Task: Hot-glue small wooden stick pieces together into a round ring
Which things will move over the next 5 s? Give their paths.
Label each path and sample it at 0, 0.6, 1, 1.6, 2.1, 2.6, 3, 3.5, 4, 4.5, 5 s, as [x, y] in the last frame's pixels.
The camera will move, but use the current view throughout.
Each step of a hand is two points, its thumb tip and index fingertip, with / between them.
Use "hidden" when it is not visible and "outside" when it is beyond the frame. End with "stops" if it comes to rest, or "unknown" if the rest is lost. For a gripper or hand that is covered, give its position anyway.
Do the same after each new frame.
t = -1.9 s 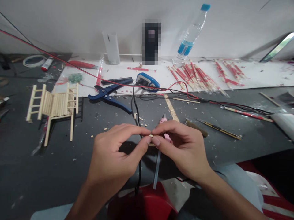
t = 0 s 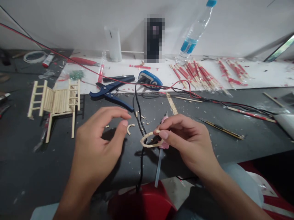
round ring of wooden pieces: [152, 140] [148, 135] [140, 130] [137, 127] [143, 134] [147, 144] stops
pink hot glue gun: [165, 138] [165, 138] [169, 136] [204, 136] [194, 131] [193, 135] [192, 138] [190, 141] stops
left hand: [125, 122]/[131, 119] [151, 130]/[155, 130] [141, 124]/[146, 123] [139, 121]/[139, 121] [146, 130]/[145, 128] [152, 135]/[150, 134] stops
right hand: [158, 132]/[162, 132] [161, 132]/[161, 129] [174, 146]/[177, 139] [206, 146]/[181, 138] [194, 141]/[184, 144] [191, 145]/[179, 150] [190, 151]/[178, 156] [182, 156]/[176, 157] [177, 158]/[189, 158] [176, 158]/[194, 158] [176, 157]/[191, 158]

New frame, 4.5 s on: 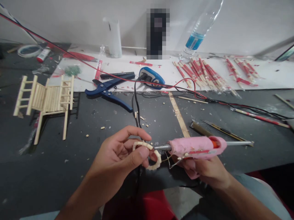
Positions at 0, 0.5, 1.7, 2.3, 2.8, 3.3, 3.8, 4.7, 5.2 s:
round ring of wooden pieces: [147, 155] [147, 155] [146, 156] [146, 156] [146, 156] [146, 156] [138, 147] [133, 152] [130, 152]
pink hot glue gun: [197, 149] [197, 150] [196, 150] [196, 150] [196, 149] [196, 149] [176, 131] [165, 142] [165, 142]
left hand: [151, 144]/[149, 140] [151, 144]/[150, 141] [152, 145]/[151, 142] [151, 145]/[150, 143] [152, 146]/[150, 145] [153, 145]/[148, 145] [144, 137]/[139, 136] [140, 139]/[137, 137] [138, 141]/[138, 140]
right hand: [178, 168]/[199, 168] [179, 167]/[195, 167] [180, 167]/[193, 167] [179, 166]/[196, 170] [178, 164]/[194, 171] [179, 164]/[193, 171] [178, 139]/[179, 134] [143, 149]/[146, 150] [142, 147]/[143, 151]

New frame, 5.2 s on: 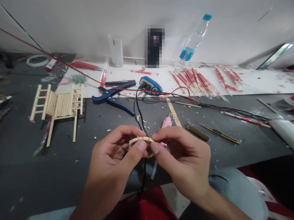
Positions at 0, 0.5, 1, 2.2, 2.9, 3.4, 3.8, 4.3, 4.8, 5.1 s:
round ring of wooden pieces: [142, 145] [144, 147] [143, 148] [154, 134] [118, 162] stops
short curved arc of wooden pieces: hidden hidden hidden hidden hidden [130, 136] [116, 158] [111, 160] stops
left hand: [145, 138]/[146, 136] [146, 140]/[146, 139] [145, 141]/[147, 139] [128, 121]/[130, 116] [95, 120]/[96, 113] [114, 135]/[118, 132] [98, 140]/[105, 137] [110, 171]/[109, 161] [113, 168]/[110, 162] [113, 168]/[110, 163]
right hand: [149, 143]/[151, 144] [151, 142]/[153, 145] [149, 145]/[151, 149] [158, 127]/[162, 123] [126, 148]/[125, 146] [133, 130]/[136, 133] [125, 149]/[124, 151] [115, 155]/[117, 157] [118, 156]/[115, 156] [120, 154]/[117, 155]

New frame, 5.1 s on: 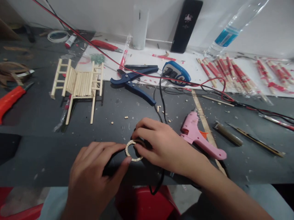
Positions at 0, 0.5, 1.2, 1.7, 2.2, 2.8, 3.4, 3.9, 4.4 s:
short curved arc of wooden pieces: [128, 145] [128, 148] [140, 153] [170, 147] [184, 140] [150, 114] [130, 125] [112, 119] [106, 119]
tiny wooden stick piece: hidden hidden hidden hidden hidden hidden hidden [178, 144] [201, 216]
left hand: [130, 155]/[125, 149] [133, 156]/[124, 151] [137, 155]/[136, 152] [165, 143]/[161, 142] [186, 138]/[191, 143] [154, 115]/[148, 109] [132, 124]/[130, 119] [112, 119]/[113, 118] [194, 209]/outside
right hand: [138, 142]/[134, 143] [134, 141]/[132, 144] [152, 153]/[157, 158] [179, 154]/[186, 148] [196, 149]/[207, 153] [189, 114]/[186, 113] [190, 108]/[186, 109] [180, 141]/[179, 145] unknown

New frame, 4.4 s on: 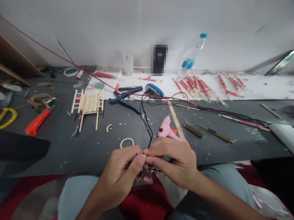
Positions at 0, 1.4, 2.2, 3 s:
short curved arc of wooden pieces: [108, 127] [108, 127] [108, 127] [114, 124]
left hand: [143, 153]/[139, 175] [129, 119]/[128, 118] [123, 135]/[121, 140] [113, 122]/[113, 123]
right hand: [143, 162]/[140, 161] [161, 108]/[160, 101] [145, 142]/[145, 151] [140, 132]/[142, 136]

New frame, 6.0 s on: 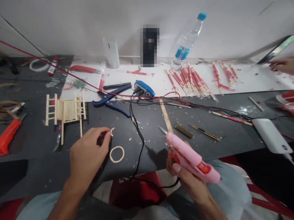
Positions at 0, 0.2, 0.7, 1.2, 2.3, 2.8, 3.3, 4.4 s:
pink hot glue gun: [191, 158] [185, 150] [170, 139] [168, 138] [165, 130] [168, 134] hidden [171, 136]
tiny wooden stick piece: [130, 139] [130, 139] [130, 139] hidden [137, 119] stops
left hand: [110, 134]/[112, 133] [112, 128]/[114, 128] [112, 130]/[115, 130] [128, 140]/[130, 141] [134, 121]/[133, 118] stops
right hand: [176, 162]/[166, 160] [174, 160]/[164, 157] [166, 149]/[159, 146] [165, 148]/[157, 147] [156, 134]/[156, 143] [153, 143]/[159, 151] unknown

